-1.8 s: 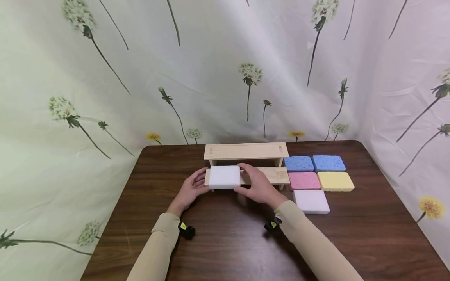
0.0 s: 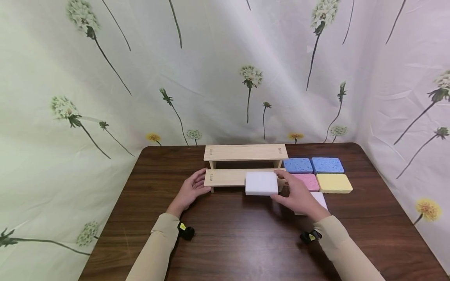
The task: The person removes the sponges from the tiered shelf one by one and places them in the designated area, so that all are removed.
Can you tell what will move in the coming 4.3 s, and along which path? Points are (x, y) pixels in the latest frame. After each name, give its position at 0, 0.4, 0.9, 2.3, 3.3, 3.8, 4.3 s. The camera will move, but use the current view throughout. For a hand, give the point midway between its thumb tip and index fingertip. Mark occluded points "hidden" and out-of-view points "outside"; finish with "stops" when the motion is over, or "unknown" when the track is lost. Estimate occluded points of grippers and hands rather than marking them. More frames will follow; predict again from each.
white sponge: (262, 183) (271, 183) (286, 185) (327, 188) (346, 198) (351, 205) (350, 208)
right hand: (263, 183) (273, 184) (286, 187) (328, 191) (348, 201) (353, 206) (355, 210)

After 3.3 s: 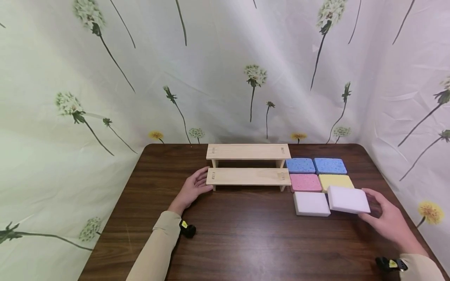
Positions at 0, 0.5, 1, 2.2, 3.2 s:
white sponge: (349, 199) (353, 206) (352, 209) (349, 206) hidden
right hand: (350, 202) (356, 207) (357, 211) (349, 208) unknown

